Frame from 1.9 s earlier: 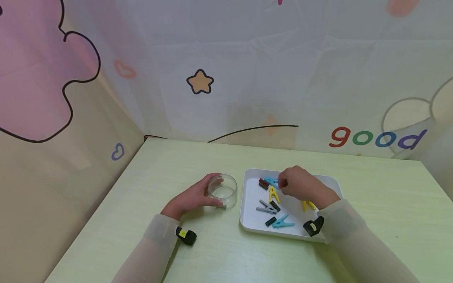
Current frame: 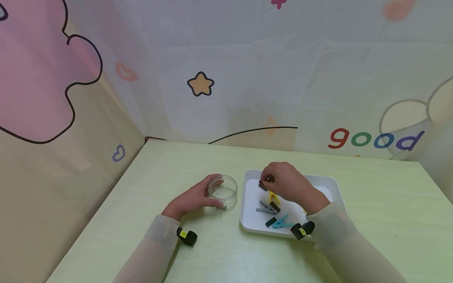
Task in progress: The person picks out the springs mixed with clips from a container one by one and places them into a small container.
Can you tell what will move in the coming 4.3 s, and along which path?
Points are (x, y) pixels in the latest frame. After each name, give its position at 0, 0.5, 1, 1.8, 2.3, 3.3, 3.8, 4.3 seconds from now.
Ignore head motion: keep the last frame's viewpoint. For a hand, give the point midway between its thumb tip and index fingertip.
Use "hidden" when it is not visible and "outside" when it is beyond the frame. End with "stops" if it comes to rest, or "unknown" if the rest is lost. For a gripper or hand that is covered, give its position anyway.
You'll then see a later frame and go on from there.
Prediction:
brown coil spring: (270, 178) (265, 178) (260, 179) (253, 178) (251, 178) (244, 179) (241, 181) (240, 182)
right hand: (262, 182) (258, 180) (254, 179) (247, 177) (244, 177) (237, 179) stops

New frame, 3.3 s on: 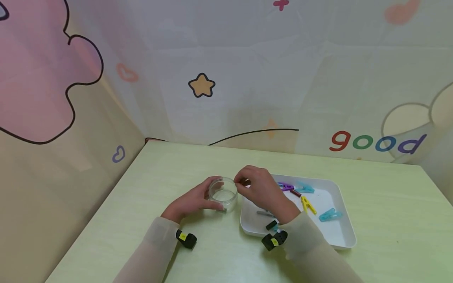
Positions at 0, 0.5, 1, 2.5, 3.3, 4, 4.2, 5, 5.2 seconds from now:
brown coil spring: (245, 182) (242, 183) (241, 184) (238, 189) (219, 191) stops

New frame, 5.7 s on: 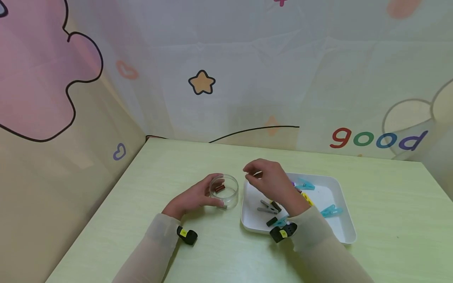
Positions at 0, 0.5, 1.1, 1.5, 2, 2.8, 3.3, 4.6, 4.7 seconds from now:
right hand: (246, 172) (250, 171) (255, 171) (258, 170) (262, 170) (268, 170) (272, 170) (281, 174) (281, 175)

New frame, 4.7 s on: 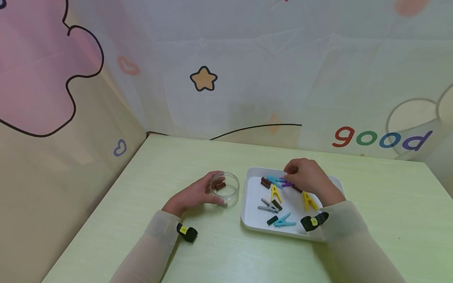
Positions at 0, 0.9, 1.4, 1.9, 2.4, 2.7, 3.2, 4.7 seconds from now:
brown coil spring: (297, 189) (297, 189) (297, 189) (298, 190) (296, 188) (295, 187) (294, 185) (285, 180)
right hand: (283, 173) (288, 180) (289, 183) (289, 185) (289, 186) (288, 186) (288, 184) (280, 179)

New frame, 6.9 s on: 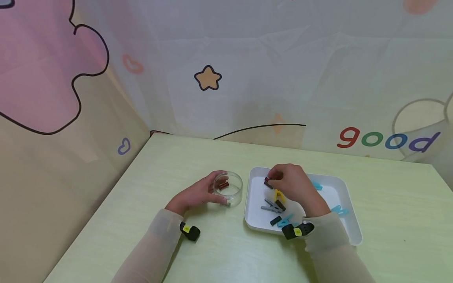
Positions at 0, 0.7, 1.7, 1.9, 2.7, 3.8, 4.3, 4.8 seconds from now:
brown coil spring: (271, 178) (265, 177) (257, 175) (255, 175) (250, 175) (242, 178) (238, 179) (235, 181)
right hand: (267, 178) (262, 176) (253, 174) (252, 175) (248, 173) (241, 176) (237, 178) (234, 179)

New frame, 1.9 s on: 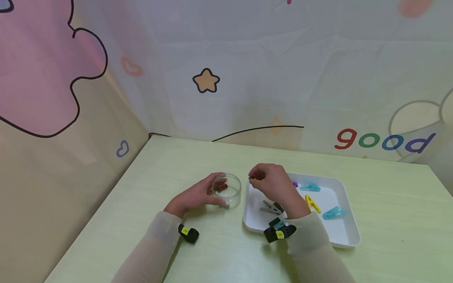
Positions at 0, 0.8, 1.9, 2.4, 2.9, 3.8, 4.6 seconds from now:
brown coil spring: (253, 177) (249, 177) (240, 179) (237, 181) (233, 183) (227, 186) (228, 192)
right hand: (250, 176) (247, 175) (239, 177) (236, 179) (233, 180) (227, 183) (227, 184)

